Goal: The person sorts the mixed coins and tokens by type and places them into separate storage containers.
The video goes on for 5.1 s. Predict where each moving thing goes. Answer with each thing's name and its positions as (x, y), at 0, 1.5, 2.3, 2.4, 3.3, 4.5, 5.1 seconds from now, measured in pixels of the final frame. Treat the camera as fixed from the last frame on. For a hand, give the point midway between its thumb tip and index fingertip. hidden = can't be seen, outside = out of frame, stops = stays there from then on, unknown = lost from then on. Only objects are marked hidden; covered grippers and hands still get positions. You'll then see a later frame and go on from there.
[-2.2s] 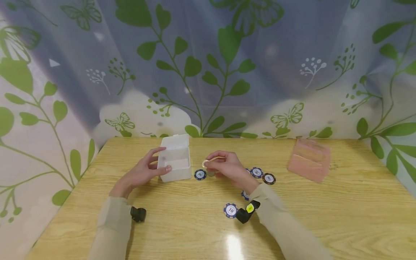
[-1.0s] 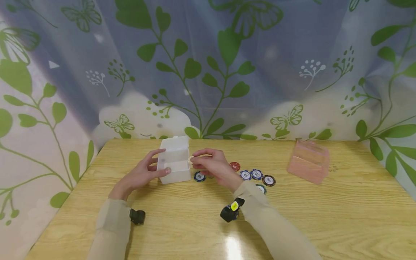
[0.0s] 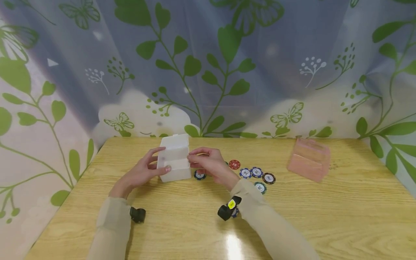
right hand: (190, 155) (210, 156) (209, 168) (209, 168) (209, 172) (209, 172) (210, 176)

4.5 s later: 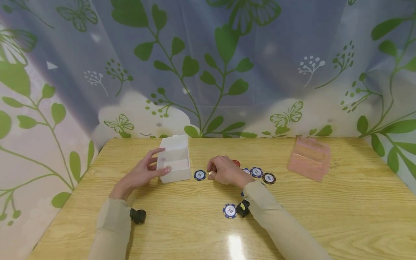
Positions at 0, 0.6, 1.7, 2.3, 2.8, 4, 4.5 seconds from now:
gold coin: (211, 173) (211, 176) (215, 172) (215, 166) (214, 165) (201, 158) (195, 158)
right hand: (208, 172) (210, 176) (214, 171) (215, 163) (214, 161) (203, 155) (196, 154)

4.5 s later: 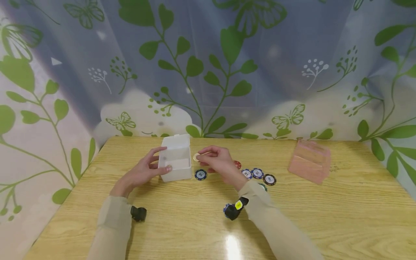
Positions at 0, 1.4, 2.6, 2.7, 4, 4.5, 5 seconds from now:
gold coin: (196, 157) (188, 159) hidden hidden hidden hidden hidden
left hand: (170, 156) (170, 156) (171, 156) (171, 156) (172, 157) (177, 161) unknown
right hand: (198, 154) (189, 155) (191, 166) (191, 165) (221, 156) (235, 155) (253, 155)

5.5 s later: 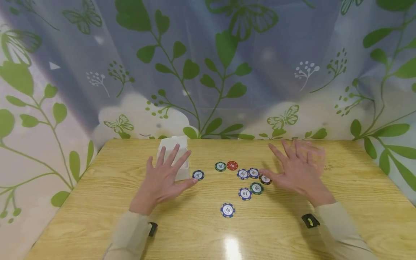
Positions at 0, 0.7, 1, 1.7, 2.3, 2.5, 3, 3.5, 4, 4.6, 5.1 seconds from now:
pink translucent plastic box: (312, 157) (312, 157) (312, 157) (302, 160) (301, 161) (298, 165) (295, 168) stops
blue poker chip marked 10: (228, 210) (228, 210) (228, 210) (228, 210) (228, 210) (228, 210) (228, 208) (228, 208) (227, 208) (230, 199) (234, 194)
right hand: (263, 154) (282, 154) (290, 152) (311, 151) (311, 159) (311, 163) (310, 168) stops

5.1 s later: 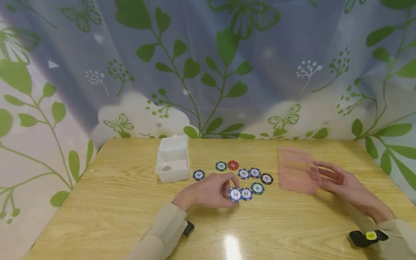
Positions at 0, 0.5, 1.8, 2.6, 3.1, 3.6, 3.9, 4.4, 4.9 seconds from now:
blue poker chip marked 10: (235, 194) (238, 193) (256, 176) (270, 172) (283, 170) (290, 168) (292, 167) (293, 170) (288, 179)
left hand: (236, 194) (239, 193) (255, 177) (268, 172) (281, 170) (288, 168) (290, 168) (292, 168) (288, 166)

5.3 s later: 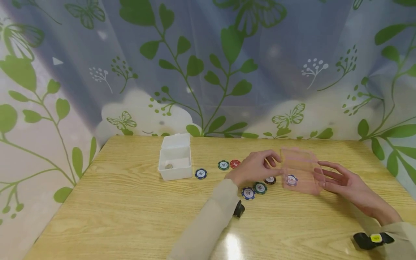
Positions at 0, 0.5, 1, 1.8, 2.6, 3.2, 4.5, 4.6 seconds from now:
black poker chip: (270, 179) (270, 179) (270, 178) (268, 174) (267, 173) (272, 166) (292, 166) (293, 166)
left hand: (279, 166) (271, 173) (269, 178) (268, 173) (265, 173) (271, 166) (290, 168) (292, 168)

